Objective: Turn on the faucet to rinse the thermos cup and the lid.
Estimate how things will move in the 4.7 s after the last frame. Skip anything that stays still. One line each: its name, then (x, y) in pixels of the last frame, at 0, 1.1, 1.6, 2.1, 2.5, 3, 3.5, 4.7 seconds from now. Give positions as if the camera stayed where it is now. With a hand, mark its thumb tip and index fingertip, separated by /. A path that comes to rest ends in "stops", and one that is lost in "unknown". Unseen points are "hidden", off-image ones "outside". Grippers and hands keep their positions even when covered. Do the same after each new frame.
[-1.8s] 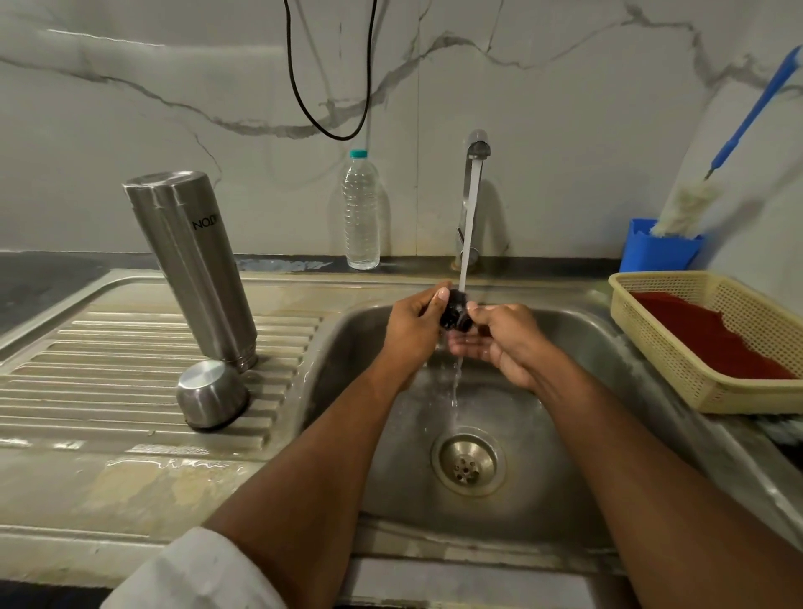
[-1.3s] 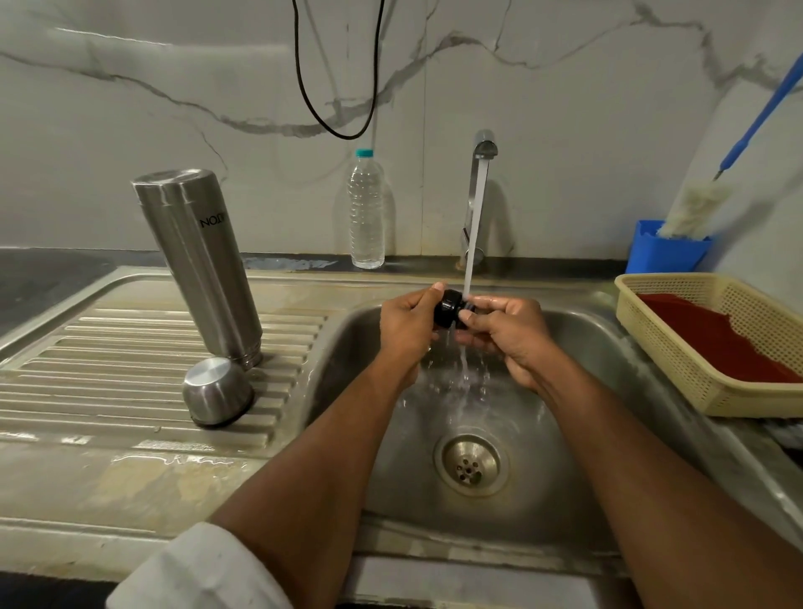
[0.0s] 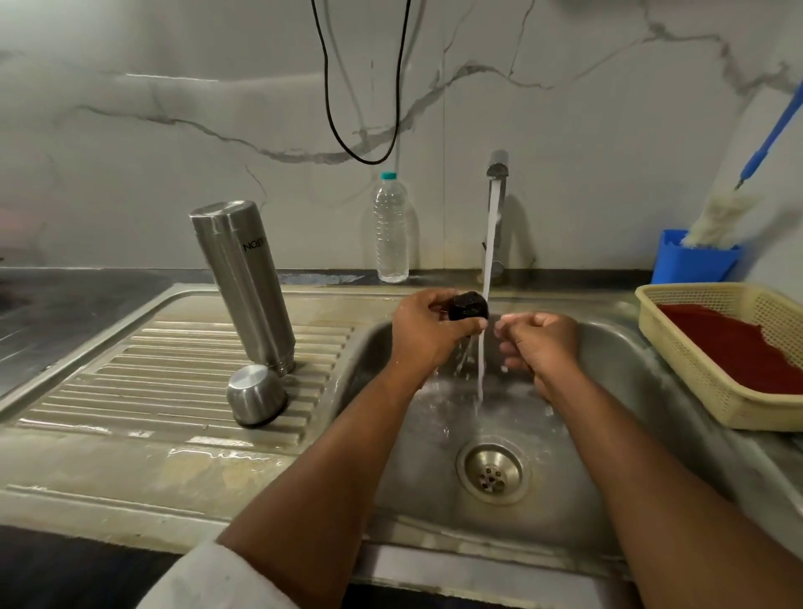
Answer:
black thermos stopper lid: (467, 308) (248, 433) (245, 440) stops
left hand: (484, 324)/(455, 297) (253, 459)/(251, 408) (296, 400)/(272, 360) (456, 349)/(437, 331) (470, 300)/(462, 291) (479, 252)/(484, 249) (488, 275)/(483, 250) (455, 351)/(454, 352)
right hand: (502, 324)/(504, 320) (484, 344)/(488, 340) (485, 344)/(488, 346) (493, 344)/(489, 339) (496, 340)/(491, 332) (490, 345)/(482, 341) (492, 340)/(486, 343) (497, 351)/(497, 354)

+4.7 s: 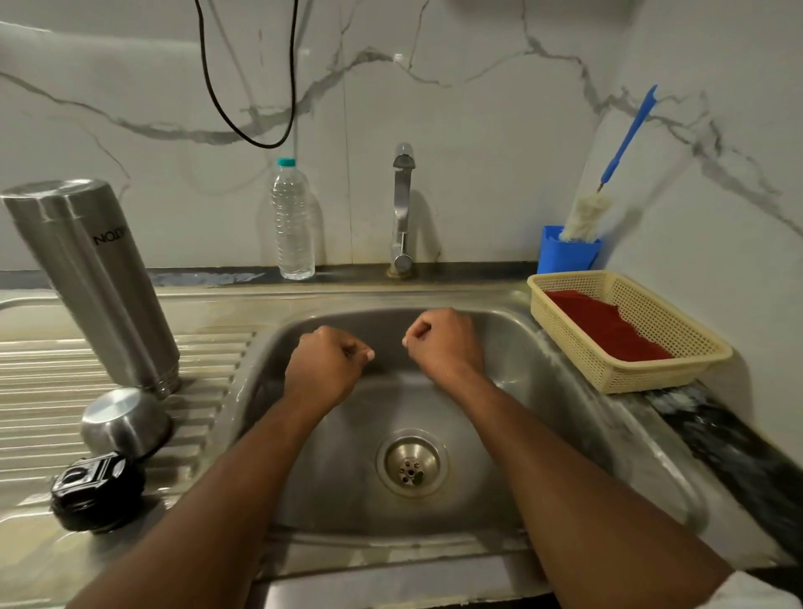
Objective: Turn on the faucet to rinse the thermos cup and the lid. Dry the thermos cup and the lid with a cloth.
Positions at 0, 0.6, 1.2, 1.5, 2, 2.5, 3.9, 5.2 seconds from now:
steel thermos flask: (98, 285) (98, 285) (98, 285) (98, 285) (98, 285) (98, 285) (255, 273) (330, 318)
red cloth: (604, 325) (604, 325) (604, 325) (591, 319) (620, 269) (446, 289) (402, 293) (364, 348)
left hand: (368, 349)/(367, 351) (374, 367)/(363, 337) (380, 368)/(364, 337) (381, 370)/(364, 340) (383, 370)/(366, 339) (364, 347)/(345, 321) (293, 233)/(254, 215) (297, 259)/(326, 266)
right hand: (410, 345)/(411, 349) (419, 327)/(418, 330) (569, 320)/(579, 313) (565, 313)/(582, 312) (651, 232)/(649, 248) (461, 263)/(449, 252) (416, 269)/(425, 247) (352, 302)/(351, 276)

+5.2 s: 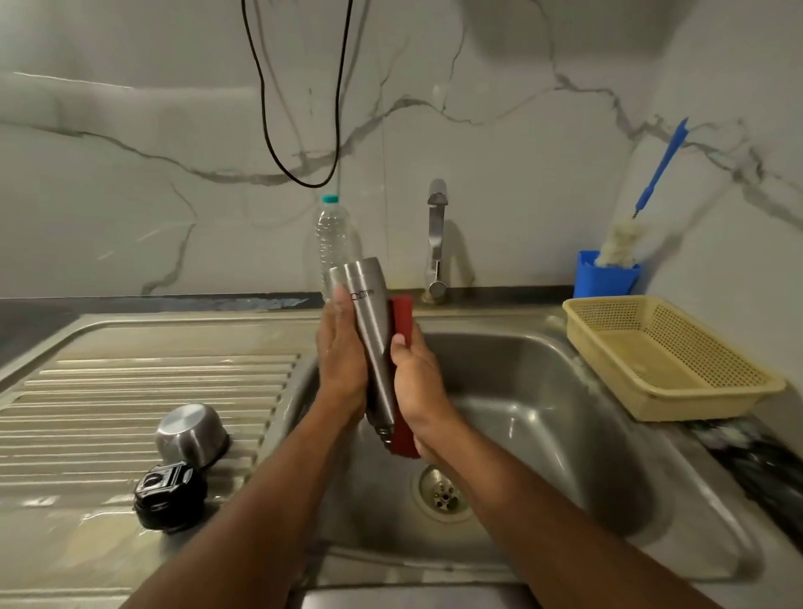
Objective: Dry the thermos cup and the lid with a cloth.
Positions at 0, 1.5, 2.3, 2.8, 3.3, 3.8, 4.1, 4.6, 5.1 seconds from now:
steel thermos flask: (370, 345) (367, 347) (391, 384) (365, 353) (378, 360) (401, 388) (358, 355) (390, 383) (403, 386)
red cloth: (401, 374) (397, 383) (411, 383) (394, 417) (400, 378) (427, 339) (395, 407) (414, 343) (422, 346)
left hand: (341, 290)/(366, 296) (346, 295)/(344, 307) (398, 312)/(388, 322) (338, 285)/(333, 293) (347, 297)/(366, 303) (403, 307)/(408, 321) (307, 287)/(322, 294) (371, 298)/(393, 320) (401, 307)/(406, 322)
right hand: (390, 329)/(389, 305) (400, 331)/(376, 334) (422, 330)/(400, 330) (400, 353)/(373, 364) (405, 328)/(383, 325) (439, 302)/(418, 300) (396, 346)/(374, 359) (423, 303)/(405, 296) (428, 302)/(411, 297)

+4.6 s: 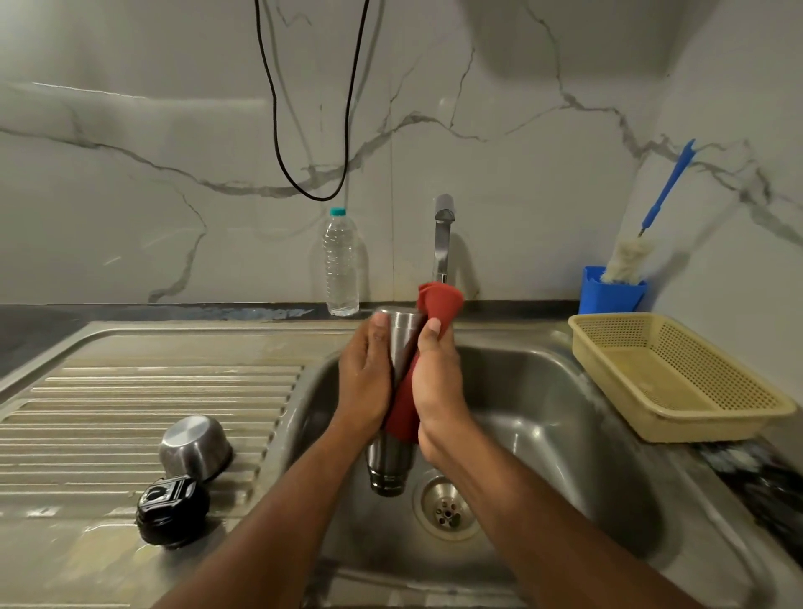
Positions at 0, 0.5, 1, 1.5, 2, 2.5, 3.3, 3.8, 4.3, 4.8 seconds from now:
steel thermos flask: (394, 397) (406, 400) (372, 369) (371, 365) (393, 391) (397, 398) (372, 400) (369, 384) (317, 343) (330, 337)
red cloth: (419, 358) (427, 361) (404, 421) (397, 407) (416, 366) (427, 375) (380, 312) (385, 334) (349, 357) (371, 391)
left hand: (376, 313)/(399, 334) (406, 322)/(411, 336) (341, 301)/(345, 311) (334, 301)/(346, 307) (396, 315)/(401, 326) (409, 326)/(409, 334) (362, 314)/(386, 350) (321, 294)/(371, 325) (254, 285)/(305, 313) (289, 274)/(326, 315)
right hand: (428, 318)/(411, 310) (433, 317)/(417, 311) (407, 361)/(382, 372) (401, 351)/(380, 352) (423, 327)/(414, 314) (446, 326)/(418, 331) (389, 329)/(377, 308) (387, 328)/(373, 304) (351, 436)/(354, 323) (349, 440)/(376, 318)

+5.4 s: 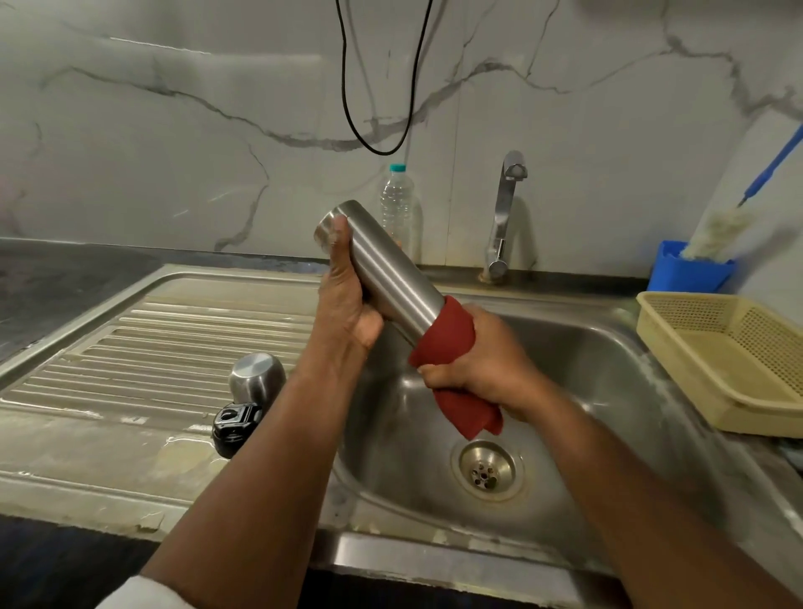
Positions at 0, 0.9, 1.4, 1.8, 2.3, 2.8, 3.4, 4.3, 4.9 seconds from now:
steel thermos flask: (399, 289) (433, 303) (455, 339) (453, 333) (444, 318) (445, 333) (464, 355) (480, 334) (480, 302)
red cloth: (452, 358) (451, 348) (483, 365) (464, 358) (456, 356) (449, 355) (467, 361) (521, 315) (550, 317)
left hand: (358, 220)/(383, 240) (443, 253)/(422, 267) (441, 269)/(444, 263) (461, 265)/(444, 264) (458, 264)/(427, 280) (456, 251)/(437, 283) (477, 254)/(461, 281) (459, 410)/(471, 347) (445, 310)/(413, 278)
right hand: (417, 379)/(438, 328) (418, 362)/(461, 305) (443, 361)/(429, 336) (419, 349)/(450, 308) (413, 375)/(454, 314) (406, 363)/(456, 310) (420, 351)/(440, 321) (514, 268)/(529, 277) (549, 274)/(567, 285)

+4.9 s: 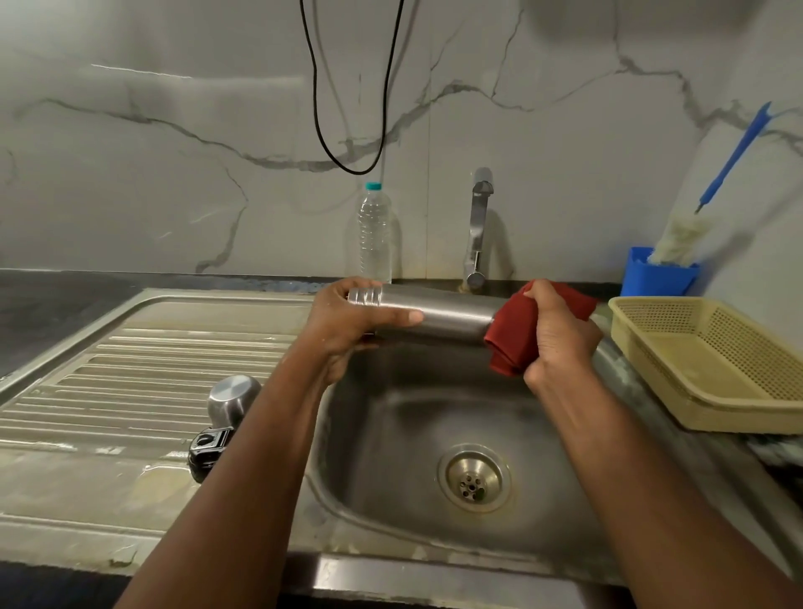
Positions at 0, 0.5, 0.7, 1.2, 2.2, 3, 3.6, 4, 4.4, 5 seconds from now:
steel thermos flask: (454, 315) (414, 321) (453, 379) (418, 401) (410, 413) (436, 358) (438, 367) (377, 309) (310, 281) (264, 291)
red cloth: (523, 326) (466, 346) (464, 346) (428, 343) (440, 355) (498, 311) (477, 323) (418, 375) (432, 375) (432, 379)
left hand: (419, 325)/(389, 294) (399, 275)/(397, 276) (457, 312)/(450, 310) (429, 315)/(430, 306) (458, 365)/(459, 337) (458, 340)/(437, 300) (461, 321)/(453, 334) (385, 258)/(375, 272) (315, 240)/(302, 250) (275, 265)/(249, 253)
right hand: (519, 285)/(538, 295) (461, 293)/(453, 310) (469, 273)/(448, 295) (418, 298)/(426, 259) (428, 302)/(447, 272) (537, 261)/(471, 276) (509, 264)/(467, 279) (419, 307)/(388, 326) (437, 325)/(423, 342) (435, 336)/(431, 342)

